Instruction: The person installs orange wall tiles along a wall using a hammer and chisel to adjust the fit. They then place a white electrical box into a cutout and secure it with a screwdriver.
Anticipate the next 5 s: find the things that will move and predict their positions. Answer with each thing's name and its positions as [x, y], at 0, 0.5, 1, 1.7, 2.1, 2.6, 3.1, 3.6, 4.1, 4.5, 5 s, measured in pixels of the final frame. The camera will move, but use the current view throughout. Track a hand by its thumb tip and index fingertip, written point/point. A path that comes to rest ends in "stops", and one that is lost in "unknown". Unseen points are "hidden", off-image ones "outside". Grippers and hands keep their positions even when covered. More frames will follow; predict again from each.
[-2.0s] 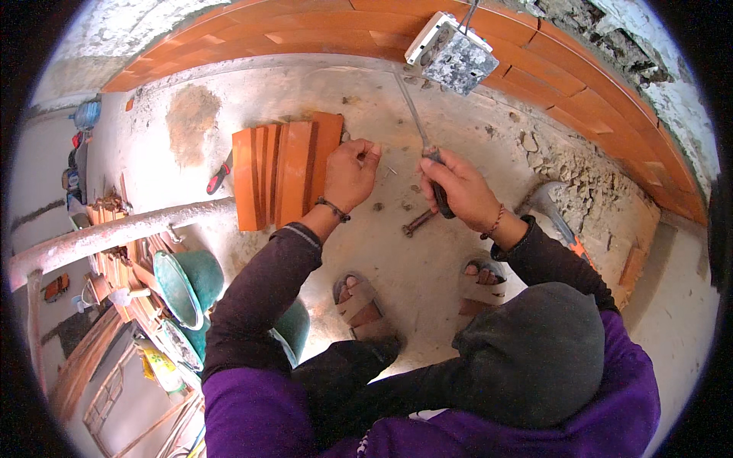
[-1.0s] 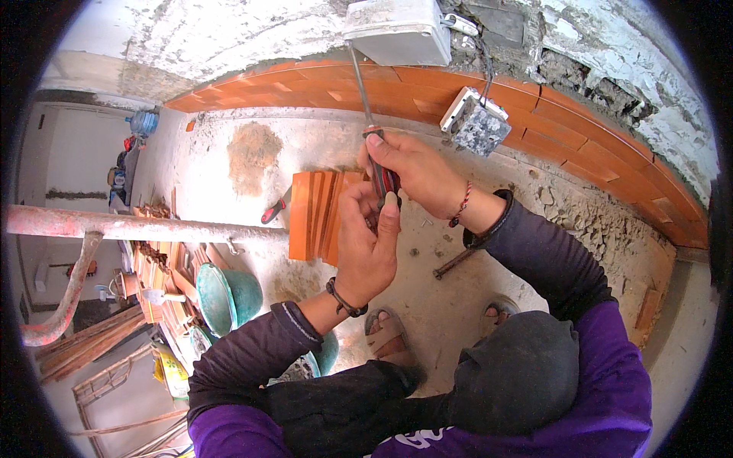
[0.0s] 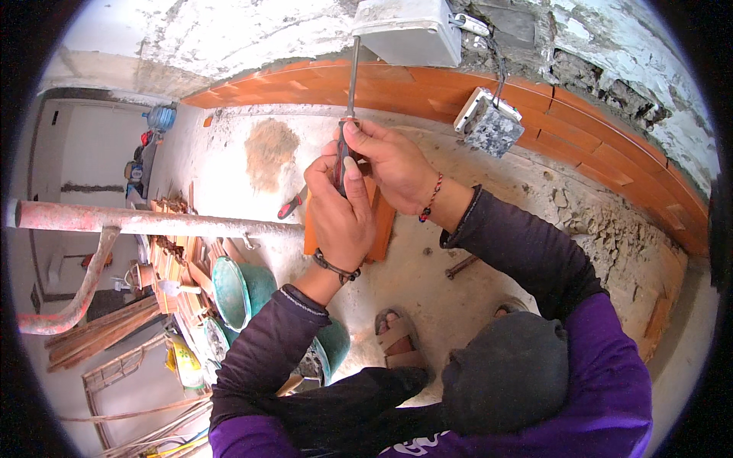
red and black screwdriver: [349, 117] [335, 115] [335, 115] [332, 115] [332, 115] [333, 120] stops
left hand: [355, 169]/[338, 157] [298, 158]/[327, 156] [322, 160]/[319, 163] [292, 160]/[322, 178] [304, 166]/[326, 179] [286, 167]/[323, 173] [301, 169]/[315, 173] [249, 181]/[279, 163] [241, 183]/[269, 160] stops
right hand: [351, 124]/[332, 142] [341, 135]/[321, 140] [338, 124]/[314, 137] [321, 143]/[309, 151] [323, 140]/[309, 155] [323, 149]/[313, 157] [318, 150]/[313, 161] [322, 146]/[311, 149] [320, 148]/[311, 145] [324, 154]/[311, 144] [319, 158]/[308, 147]

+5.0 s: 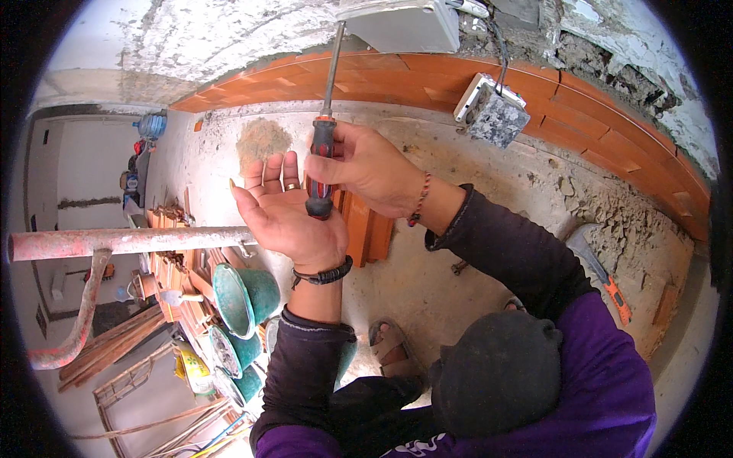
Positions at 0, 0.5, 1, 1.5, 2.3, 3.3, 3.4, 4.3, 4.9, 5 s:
left hand: [228, 195]/[259, 163] [229, 191]/[257, 163] [226, 191]/[256, 162] [233, 191]/[262, 162] [237, 187]/[264, 161] [240, 186]/[266, 163] [240, 187]/[266, 164] [240, 181]/[265, 161] [243, 184]/[267, 162] [241, 188]/[264, 164]
right hand: [312, 159]/[299, 147] [316, 160]/[305, 154] [315, 160]/[306, 151] [311, 161]/[304, 148] [320, 163]/[308, 156] [314, 162]/[306, 149] [312, 161]/[306, 148] [320, 163]/[317, 155] [318, 165]/[308, 154] [310, 166]/[303, 152]

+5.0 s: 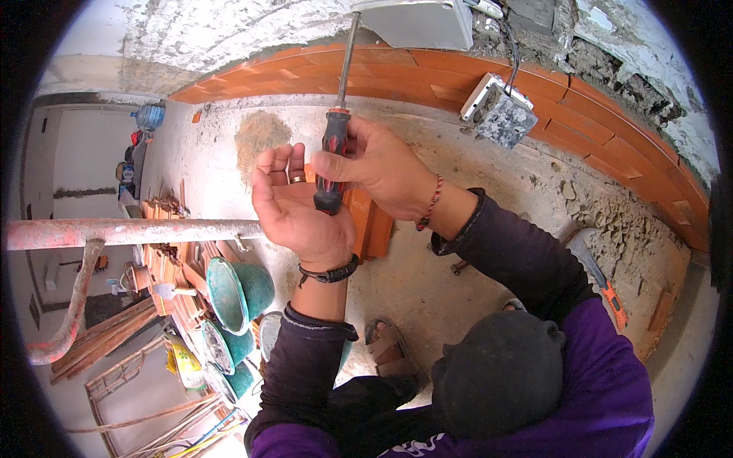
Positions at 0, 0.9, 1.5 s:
left hand: [244, 177]/[268, 153] [306, 161]/[305, 159] [311, 158]/[335, 165]
right hand: [317, 157]/[309, 143] [334, 135]/[330, 137] [336, 137]/[330, 135]

